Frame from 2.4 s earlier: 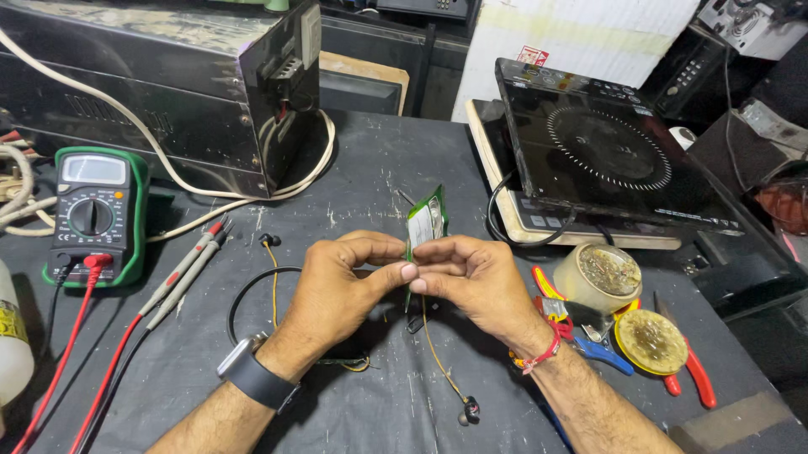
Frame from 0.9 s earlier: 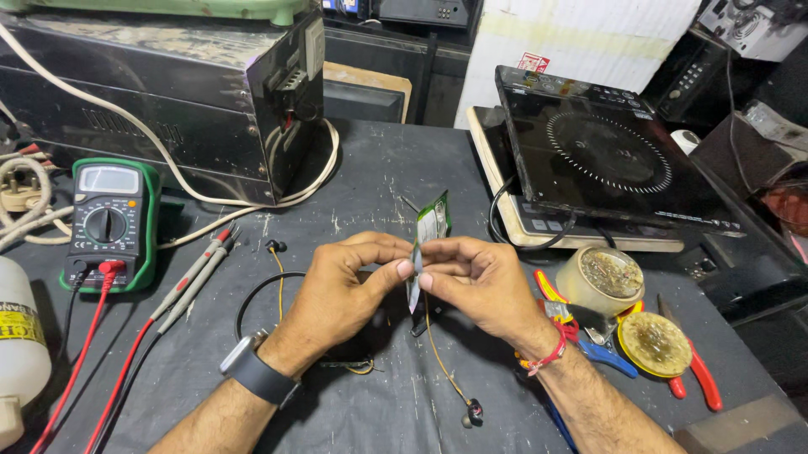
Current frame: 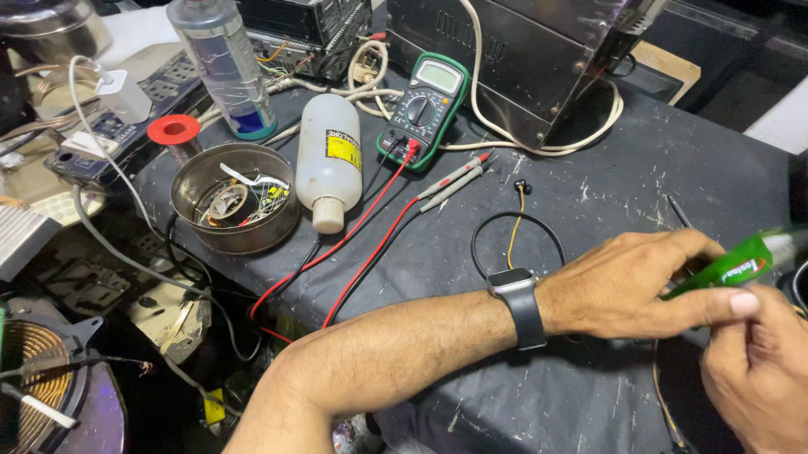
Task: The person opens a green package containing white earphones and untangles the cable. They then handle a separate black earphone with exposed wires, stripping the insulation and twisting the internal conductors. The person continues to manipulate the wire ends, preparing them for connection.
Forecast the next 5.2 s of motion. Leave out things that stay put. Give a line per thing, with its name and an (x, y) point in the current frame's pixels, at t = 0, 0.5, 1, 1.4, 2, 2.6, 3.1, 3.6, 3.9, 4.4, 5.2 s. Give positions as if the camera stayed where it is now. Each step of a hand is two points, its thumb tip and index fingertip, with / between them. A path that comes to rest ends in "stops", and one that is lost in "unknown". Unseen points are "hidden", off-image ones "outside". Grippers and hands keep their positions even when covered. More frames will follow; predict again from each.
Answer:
green earphone package: (735, 266) (758, 286) (773, 275) (755, 259) (740, 297) (756, 268) (779, 278) (731, 264) outside (739, 222) (739, 222)
white wired earphones: hidden hidden hidden hidden hidden hidden hidden (778, 269) (632, 217) (638, 237) (561, 246)
left hand: (743, 307)/(717, 268) (726, 298)/(753, 278) (698, 298)/(698, 291) (696, 287)/(685, 292) (718, 321)/(705, 307) (679, 274)/(688, 257) (674, 288)/(682, 270) (677, 294)/(692, 269) (618, 194)/(627, 201) (642, 203)/(660, 217) (615, 154)/(613, 218)
right hand: (720, 308)/(712, 300) (707, 305)/(696, 304) (704, 298)/(709, 304) (689, 305)/(703, 294) (705, 323)/(716, 316) (735, 299)/(737, 324) (672, 303)/(689, 324) outside/(802, 249) outside (670, 251)/(725, 213) (784, 252)/(775, 237)

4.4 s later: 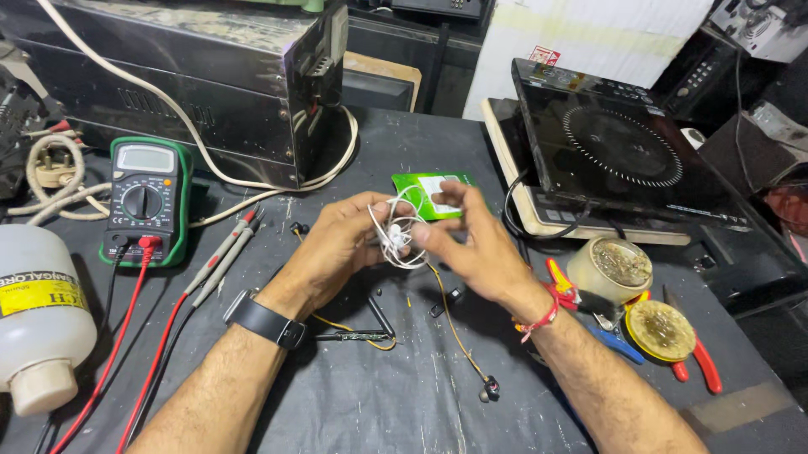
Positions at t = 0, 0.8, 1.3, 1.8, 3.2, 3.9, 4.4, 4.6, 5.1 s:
white wired earphones: (399, 233) (348, 268) (391, 267) (391, 267) (438, 215) (449, 274) (436, 263) (438, 261) (463, 228)
left hand: (385, 207)/(406, 211) (345, 178)/(380, 224) (396, 216)/(413, 205) (371, 194)/(397, 213) (325, 168)/(331, 154) (457, 280)/(450, 236) (475, 297)/(459, 209) (430, 228)/(431, 187) (247, 111)/(264, 128)
right hand: (422, 235)/(446, 189) (485, 203)/(480, 194) (409, 271)/(411, 251) (439, 232)/(445, 215) (545, 177)/(538, 202) (460, 226)/(453, 239) (432, 226)/(443, 212) (432, 215)/(443, 182) (474, 216)/(473, 202)

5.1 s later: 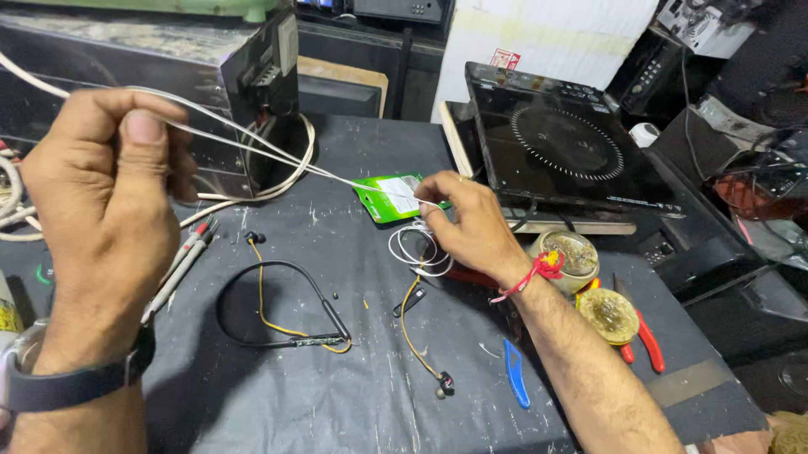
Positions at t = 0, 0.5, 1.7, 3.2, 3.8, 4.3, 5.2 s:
white wired earphones: (404, 221) (431, 237) (440, 241) (430, 287) (429, 292) (421, 293) (402, 304)
left hand: (153, 108)/(178, 125) (98, 152)/(111, 166) (408, 213)/(399, 208) (413, 279)/(412, 271) (407, 283)/(404, 286) (398, 278)/(405, 272) (389, 267)/(394, 261)
right hand: (423, 209)/(422, 195) (456, 235)/(456, 228) (451, 207)/(448, 198) (433, 275)/(423, 263) (432, 274)/(418, 271) (428, 264)/(424, 282) (404, 278)/(401, 274)

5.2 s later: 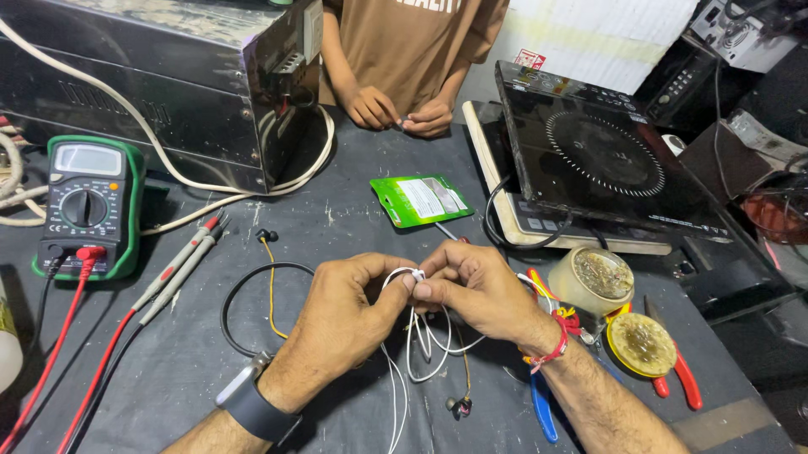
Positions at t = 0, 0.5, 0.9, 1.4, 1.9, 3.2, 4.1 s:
white wired earphones: (419, 315) (423, 320) (425, 327) (426, 331) (429, 341) (425, 338) (411, 329)
left hand: (409, 277)/(414, 270) (413, 289)/(413, 279) (407, 288)/(418, 275) (411, 296)/(411, 301) (415, 304)/(414, 303) (418, 298)/(425, 238) (408, 282)/(409, 264)
right hand: (421, 287)/(418, 282) (419, 292)/(418, 285) (420, 297)/(422, 293) (419, 303)/(431, 299) (423, 315)/(431, 307) (429, 273)/(427, 285) (423, 274)/(414, 275)

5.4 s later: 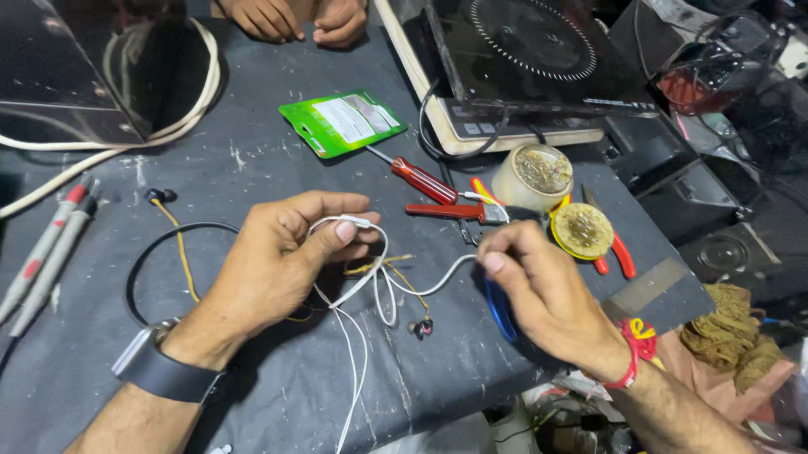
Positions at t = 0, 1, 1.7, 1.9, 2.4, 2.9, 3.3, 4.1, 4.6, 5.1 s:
white wired earphones: (360, 271) (368, 286) (365, 279) (367, 282) (366, 277) (373, 283) (380, 274) stops
left hand: (350, 228)/(367, 213) (356, 227)/(367, 239) (354, 226)/(368, 222) (356, 224)/(369, 228) (371, 242)/(372, 222) (378, 251)/(380, 227) (352, 260)/(374, 208) (372, 252)/(385, 237) (370, 255)/(382, 237) (372, 261)/(383, 241)
right hand: (488, 263)/(490, 257) (412, 250)/(413, 239) (400, 253)/(397, 233) (400, 256)/(398, 238) (401, 253)/(401, 240) (397, 257)/(397, 240) (428, 245)/(411, 230) (419, 247)/(407, 223) (407, 259)/(400, 242) (404, 266)/(395, 247)

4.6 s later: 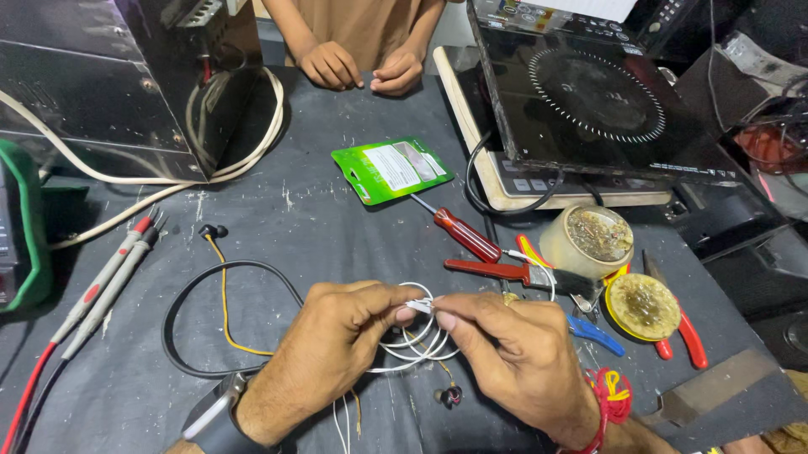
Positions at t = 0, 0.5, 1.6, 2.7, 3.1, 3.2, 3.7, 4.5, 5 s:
white wired earphones: (418, 328) (416, 332) (422, 343) (420, 345) (425, 346) (423, 348) (439, 298) (447, 336) (416, 342)
left hand: (409, 312)/(422, 293) (410, 317)/(423, 297) (420, 330)/(427, 317) (423, 333)/(423, 325) (418, 337)/(423, 331) (415, 343)/(420, 338) (443, 348)/(447, 338) (419, 335)/(427, 327) (404, 341)/(408, 334)
right hand: (447, 320)/(441, 302) (443, 326)/(435, 307) (441, 335)/(444, 326) (443, 338)/(441, 327) (449, 341)/(445, 332) (453, 345)/(452, 335) (462, 301)/(465, 293) (472, 312)/(467, 299) (455, 324)/(441, 306)

